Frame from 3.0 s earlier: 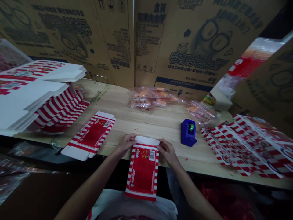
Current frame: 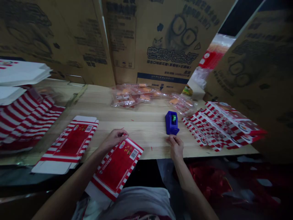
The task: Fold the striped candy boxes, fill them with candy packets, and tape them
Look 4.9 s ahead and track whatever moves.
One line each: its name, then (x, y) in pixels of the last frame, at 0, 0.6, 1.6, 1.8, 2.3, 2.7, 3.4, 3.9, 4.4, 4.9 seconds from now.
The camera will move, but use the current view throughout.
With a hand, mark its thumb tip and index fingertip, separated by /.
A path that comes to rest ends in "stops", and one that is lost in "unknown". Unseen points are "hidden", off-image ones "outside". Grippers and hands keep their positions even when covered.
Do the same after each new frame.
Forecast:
red and white striped candy box: (117, 168) (118, 170) (122, 143) (123, 143) (117, 148) (115, 150) (117, 149) (118, 149) stops
clear candy packet: (183, 104) (183, 104) (182, 99) (180, 98) (158, 138) (152, 145) (154, 144) (154, 145) (150, 145) (148, 145)
left hand: (130, 136)/(128, 137) (133, 144)/(133, 144) (122, 151)/(130, 136) (123, 158)/(131, 133) (122, 160)/(122, 138) (123, 163)/(121, 138) (124, 162)/(123, 138) (125, 163)/(124, 138) (125, 166)/(125, 139) (126, 166)/(127, 139)
right hand: (170, 134)/(168, 137) (136, 153)/(137, 149) (174, 103)/(172, 103) (174, 103)/(169, 103) (149, 150)/(143, 153) (142, 130)/(141, 130) (140, 134)/(136, 134) (140, 135)/(136, 136) (153, 131)/(153, 131) (157, 137)/(155, 135)

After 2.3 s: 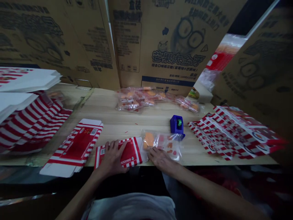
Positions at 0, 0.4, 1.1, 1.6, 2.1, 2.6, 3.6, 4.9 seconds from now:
red and white striped candy box: (120, 153) (118, 155) (120, 154) (121, 154) (122, 154) (123, 155) (121, 149) (135, 185)
clear candy packet: (162, 145) (156, 152) (158, 152) (159, 152) (154, 153) (152, 151) hidden hidden
left hand: (125, 166)/(125, 143) (126, 169)/(125, 143) (127, 168)/(126, 143) (128, 169)/(128, 143) (128, 172)/(129, 144) (129, 173)/(130, 144) (130, 160)/(124, 136) (128, 172)/(127, 156)
right hand: (153, 157)/(147, 160) (146, 135)/(145, 135) (144, 140)/(140, 139) (143, 140)/(140, 141) (157, 137)/(157, 137) (161, 143)/(160, 141) (149, 148)/(152, 147) (149, 161)/(147, 153)

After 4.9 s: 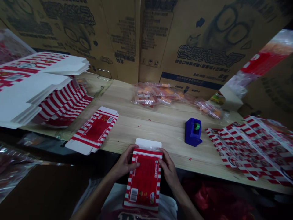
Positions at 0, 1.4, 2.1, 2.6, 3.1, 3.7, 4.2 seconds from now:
red and white striped candy box: (144, 177) (142, 179) (146, 179) (154, 179) (151, 179) (150, 185) (150, 181)
left hand: (140, 164)/(139, 149) (137, 150)/(138, 152) (139, 152)/(140, 155) (140, 152)/(141, 153) (141, 151)/(139, 154) (151, 154)/(148, 156) (151, 155)/(149, 158)
right hand: (160, 158)/(158, 150) (154, 151)/(157, 153) (163, 154)/(162, 152) (199, 135)/(197, 137) (197, 144)/(196, 147) (154, 157)/(158, 157) (155, 162)/(153, 158)

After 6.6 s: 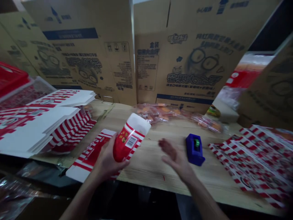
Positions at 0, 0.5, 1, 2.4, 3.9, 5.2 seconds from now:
red and white striped candy box: (126, 144) (144, 159) (150, 161) (147, 192) (147, 192) (148, 197)
left hand: (126, 158)/(115, 134) (141, 161)/(136, 145) (139, 166)/(141, 169) (140, 162)/(141, 154) (142, 159)/(142, 159) (140, 175)/(142, 169)
right hand: (165, 157)/(165, 141) (155, 162)/(154, 153) (161, 154)/(161, 149) (159, 165)/(158, 158) (156, 159)/(155, 161) (158, 176)/(153, 171)

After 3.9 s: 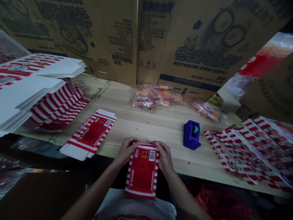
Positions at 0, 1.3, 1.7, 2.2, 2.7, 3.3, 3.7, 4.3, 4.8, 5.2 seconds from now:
red and white striped candy box: (143, 170) (143, 174) (144, 177) (127, 167) (124, 168) (122, 173) (123, 178) (134, 156) (133, 150) (136, 153)
left hand: (140, 142)/(140, 142) (137, 156)/(139, 151) (137, 156)/(138, 153) (134, 136)/(133, 136) (134, 139)/(134, 139) (141, 143)/(140, 145) (143, 145)/(142, 147) (120, 130)/(120, 130) (130, 162)/(139, 143) (135, 171)/(146, 142)
right hand: (155, 142)/(153, 144) (155, 158)/(151, 153) (154, 158)/(150, 155) (199, 140)/(197, 142) (198, 146)/(195, 146) (167, 153)/(167, 156) (142, 154)/(149, 157) (148, 127)/(147, 130) (139, 106)/(136, 102) (144, 109)/(139, 101)

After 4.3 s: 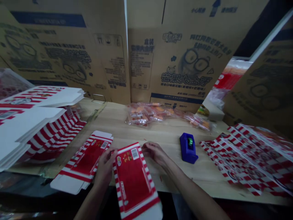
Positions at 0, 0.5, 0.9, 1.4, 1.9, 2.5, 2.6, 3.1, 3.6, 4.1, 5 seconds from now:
red and white striped candy box: (134, 180) (133, 173) (136, 176) (121, 180) (121, 180) (122, 173) (124, 173) (127, 171) (127, 171) (141, 192) (143, 212)
clear candy packet: (137, 117) (137, 117) (138, 117) (151, 138) (161, 159) (163, 168) (162, 165) (156, 160) hidden hidden hidden
left hand: (118, 152)/(118, 151) (130, 188)/(138, 163) (137, 199)/(145, 162) (128, 198)/(127, 163) (130, 195)/(127, 164) (134, 181)/(128, 156) (134, 182)/(131, 157) (137, 191)/(135, 158) (139, 184)/(135, 157) (135, 175)/(133, 160) (133, 177)/(132, 170)
right hand: (145, 145)/(145, 148) (135, 124)/(132, 121) (140, 127)/(135, 119) (158, 147)/(148, 142) (160, 143)/(159, 143) (154, 148)/(149, 149) (152, 152)/(145, 152) (165, 145)/(164, 141) (147, 166)/(149, 157) (155, 170)/(158, 161) (155, 179)/(153, 172)

